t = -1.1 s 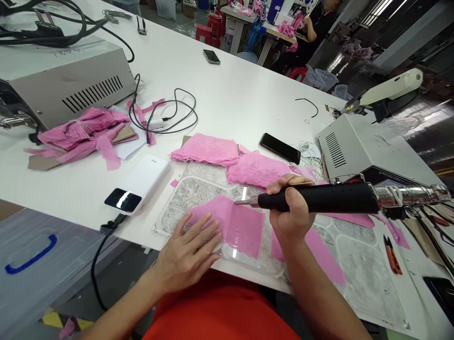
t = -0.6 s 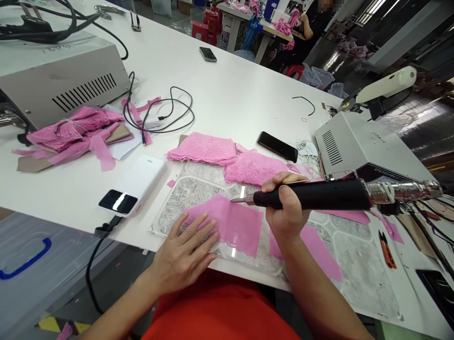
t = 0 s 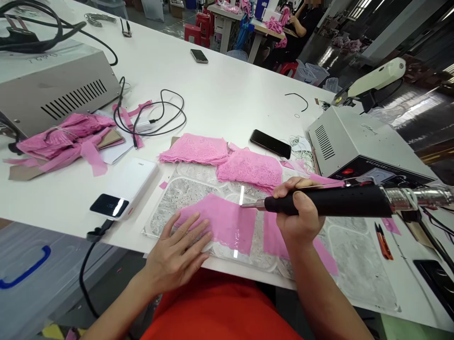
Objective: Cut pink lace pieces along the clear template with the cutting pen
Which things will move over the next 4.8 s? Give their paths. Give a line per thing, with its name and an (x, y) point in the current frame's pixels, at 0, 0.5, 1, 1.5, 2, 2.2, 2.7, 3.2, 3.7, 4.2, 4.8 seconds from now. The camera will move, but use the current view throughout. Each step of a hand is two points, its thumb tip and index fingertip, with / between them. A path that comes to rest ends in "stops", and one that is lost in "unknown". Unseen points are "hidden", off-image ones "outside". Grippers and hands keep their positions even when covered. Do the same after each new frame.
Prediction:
black and silver cutting pen: (346, 201) (359, 203) (379, 225) (375, 223) (386, 235) (384, 236) (384, 236) (417, 224) (398, 219) stops
left hand: (205, 248)/(214, 236) (207, 249)/(217, 238) (244, 275)/(251, 256) (243, 276)/(252, 257) (242, 276)/(251, 258) (242, 276)/(250, 259) (241, 272)/(250, 259) (275, 272)/(279, 255) (277, 269)/(279, 242) stops
right hand: (294, 193)/(298, 190) (304, 194)/(308, 191) (330, 217)/(330, 210) (324, 214)/(325, 210) (336, 230)/(333, 220) (331, 231)/(327, 221) (327, 230)/(328, 224) (355, 208)/(359, 205) (339, 204)/(342, 199) (337, 203)/(341, 199) (335, 203)/(341, 201)

